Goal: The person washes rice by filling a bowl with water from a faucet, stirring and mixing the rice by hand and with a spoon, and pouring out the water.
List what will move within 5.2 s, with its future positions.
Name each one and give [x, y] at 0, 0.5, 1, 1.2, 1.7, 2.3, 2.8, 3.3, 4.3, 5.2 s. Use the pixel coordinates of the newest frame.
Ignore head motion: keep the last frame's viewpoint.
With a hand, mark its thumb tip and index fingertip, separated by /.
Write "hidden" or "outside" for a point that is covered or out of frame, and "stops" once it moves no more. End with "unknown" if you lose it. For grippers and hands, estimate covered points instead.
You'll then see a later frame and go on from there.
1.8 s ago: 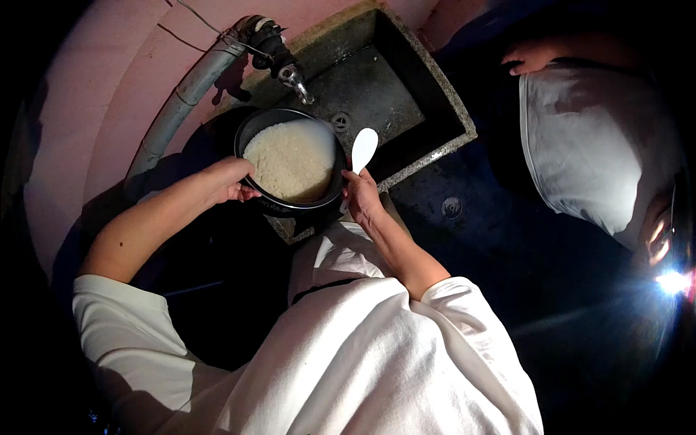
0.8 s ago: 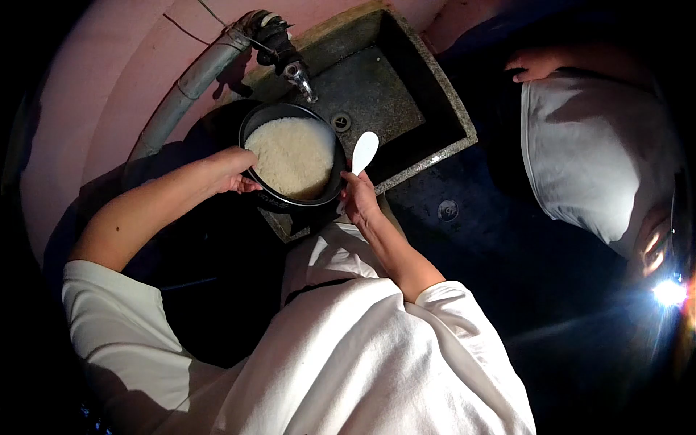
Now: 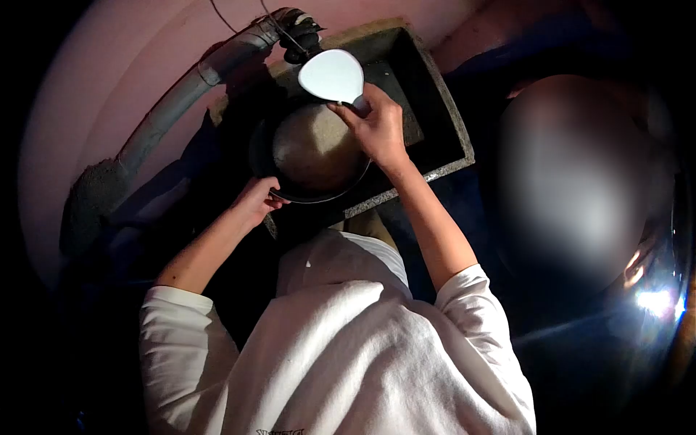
black pot of rice: [312, 150] [321, 139] [329, 143] [328, 143] [329, 140] [341, 147] [399, 173] [413, 181] stops
white plastic rice paddle: [337, 83] [397, 64] [383, 61] [376, 60] [370, 58] [335, 108] [382, 163] [387, 177] [418, 163] [425, 183]
metal faucet lever handle: [340, 77] [340, 77] [340, 77] [340, 77] [339, 71] [323, 84] stops
left hand: [278, 184]/[281, 185] [299, 179]/[299, 181] [309, 183]/[311, 183] [309, 183]/[312, 182] [309, 178]/[313, 176] [314, 181]/[313, 178] [362, 198]/[362, 196] [371, 203]/[376, 205] [376, 211]/[381, 203] [375, 208]/[377, 201]
right hand: [334, 107]/[352, 97] [375, 80]/[385, 83] [373, 79]/[372, 82] [367, 80]/[368, 80] [356, 78]/[362, 75] [337, 131]/[338, 119] [398, 190]/[398, 178] [415, 187]/[415, 149] [398, 201]/[425, 178] [376, 192]/[405, 166]

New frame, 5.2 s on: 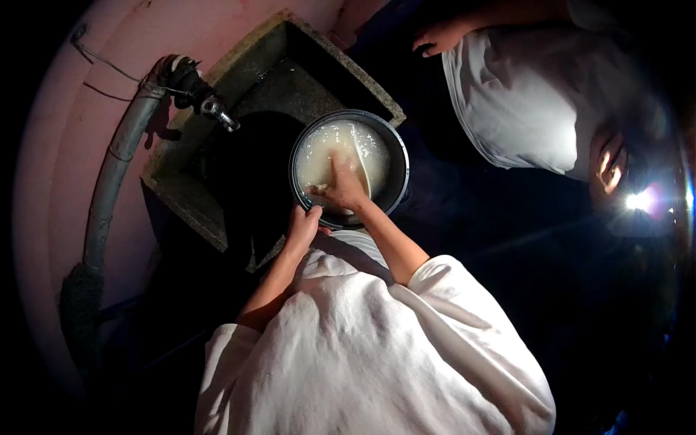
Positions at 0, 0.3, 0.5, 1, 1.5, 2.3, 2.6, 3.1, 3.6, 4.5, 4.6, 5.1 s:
white plastic rice paddle: [359, 161] [357, 160] [361, 144] [365, 164] [353, 194] [340, 163] [335, 152] [338, 154] [342, 155] [351, 144] [345, 145] [340, 146]
right hand: [316, 189]/[334, 152] [315, 181]/[316, 161] [330, 171]/[336, 158] [321, 187]/[312, 160] [330, 152]/[347, 125] [330, 159]/[317, 150] [364, 150]/[361, 141] [337, 165]/[338, 171] [354, 184]/[355, 144] [331, 175]/[352, 146] [318, 182]/[334, 145] [337, 161]/[333, 174]

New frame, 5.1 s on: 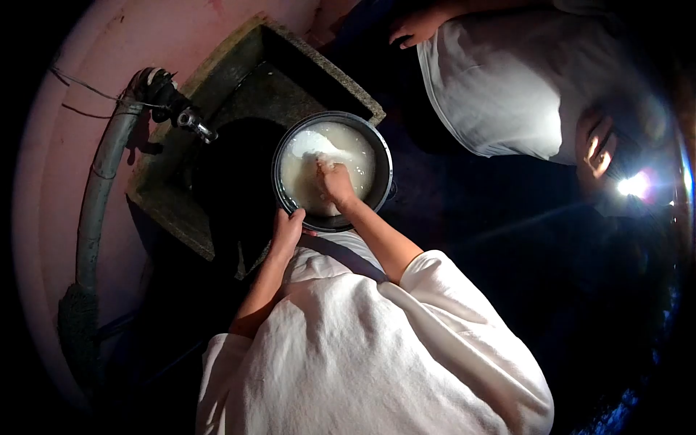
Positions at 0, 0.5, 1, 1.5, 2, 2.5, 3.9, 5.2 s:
white plastic rice paddle: [320, 148] [321, 156] [316, 150] [321, 153] [341, 150] [336, 154] hidden [316, 152]
right hand: [318, 163]/[315, 176] [303, 199]/[313, 165] [327, 176]/[333, 175] [302, 197]/[301, 171] [322, 186]/[331, 164] [306, 198]/[299, 170] [297, 183]/[298, 142] [331, 186]/[334, 177]

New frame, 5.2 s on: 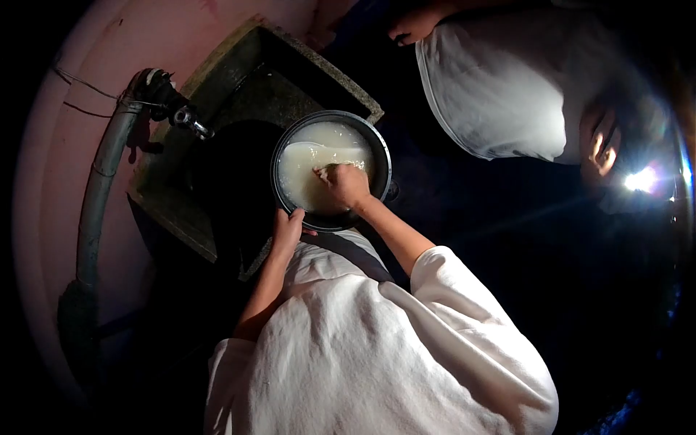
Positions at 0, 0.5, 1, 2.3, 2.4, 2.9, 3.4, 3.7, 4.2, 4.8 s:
black pot of rice: [332, 170] [332, 170] [333, 171] [331, 172] [334, 171] [332, 169] [332, 168] [331, 168] [327, 166] [264, 176]
white plastic rice paddle: [315, 151] [300, 163] [298, 179] [307, 167] [305, 163] [311, 145] [320, 145] [322, 142] [305, 160] [313, 126]
left hand: [300, 210]/[301, 198] [300, 209]/[302, 199] [304, 211]/[301, 200] [301, 211]/[302, 205] [304, 209]/[308, 203] [301, 209]/[304, 205] [302, 212]/[298, 197] [302, 209]/[304, 205] [300, 207]/[298, 205] [245, 223]/[248, 217]
right hand: [330, 185]/[333, 177] [329, 162]/[327, 145] [317, 180]/[310, 156] [328, 162]/[327, 143] [327, 157]/[326, 142] [317, 170]/[329, 156] [327, 168]/[334, 157] [340, 159]/[340, 147] [324, 156]/[319, 134] [305, 146]/[299, 130]

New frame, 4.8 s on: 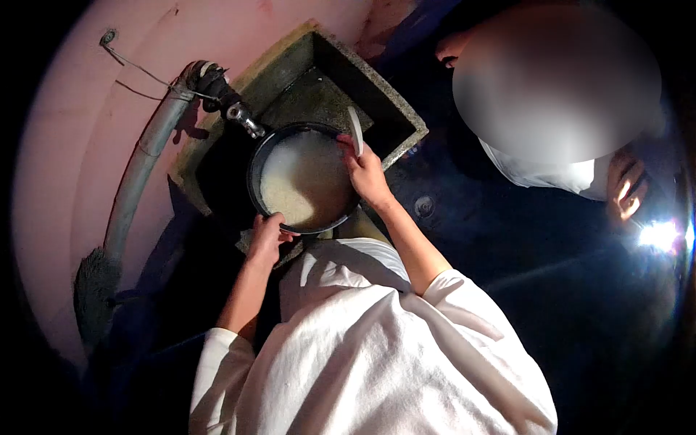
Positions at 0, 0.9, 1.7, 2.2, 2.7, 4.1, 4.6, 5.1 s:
black pot of rice: [306, 178] [253, 194] [253, 194] [253, 194] [254, 193] [259, 183] stops
white plastic rice paddle: [357, 137] [316, 183] [318, 183] [320, 185] [321, 187] [325, 187] [325, 186] [282, 119]
left hand: [282, 219]/[285, 213] [226, 221]/[229, 218] [226, 219]/[229, 219] [226, 218]/[231, 216] [227, 215]/[230, 213] [233, 196]/[236, 196] [232, 199]/[236, 199] [238, 219]/[240, 220]
right hand: [348, 155]/[343, 139] [304, 200]/[306, 182] [302, 205]/[306, 186] [302, 207]/[301, 198] [303, 211]/[306, 192] [304, 208]/[309, 190] [305, 206]/[309, 190] [264, 151]/[277, 137]

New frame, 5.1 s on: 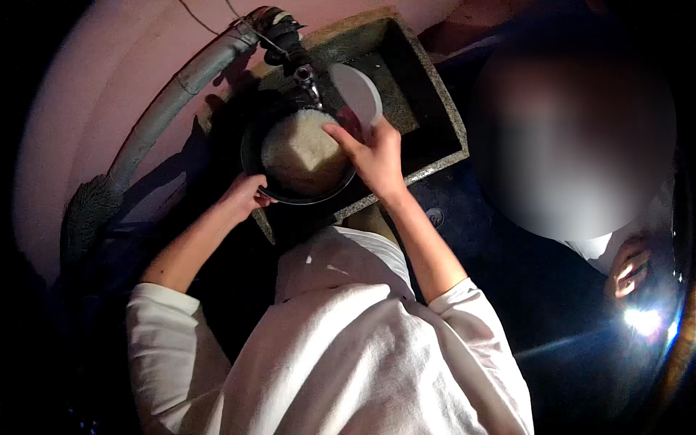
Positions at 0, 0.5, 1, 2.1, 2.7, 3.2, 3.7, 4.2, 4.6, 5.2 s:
black pot of rice: [300, 152] [303, 142] [304, 145] [328, 135] [312, 133] [306, 133] [320, 139] [377, 180] [389, 187] [388, 187]
white plastic rice paddle: [358, 101] [322, 91] [366, 59] [394, 132] [371, 68] [347, 61] [331, 116] [366, 184] [405, 183] [361, 185]
metal faucet lever handle: [308, 84] [316, 83] [318, 75] [318, 75] [318, 75] [321, 74] [308, 86] stops
left hand: [267, 183]/[269, 184] [280, 179]/[281, 182] [283, 184]/[283, 183] [301, 176]/[306, 171] [292, 175]/[295, 170] [287, 172]/[292, 167] [295, 179]/[296, 172] [339, 208]/[339, 203] [346, 211]/[351, 201] [345, 214]/[349, 208]
right hand: [330, 127]/[346, 117] [324, 111]/[329, 90] [354, 79]/[365, 73] [373, 156]/[375, 159] [363, 85]/[359, 69] [344, 78]/[335, 72] [331, 136]/[321, 120] [379, 205]/[384, 185] [405, 194]/[395, 201] [386, 188]/[384, 157]

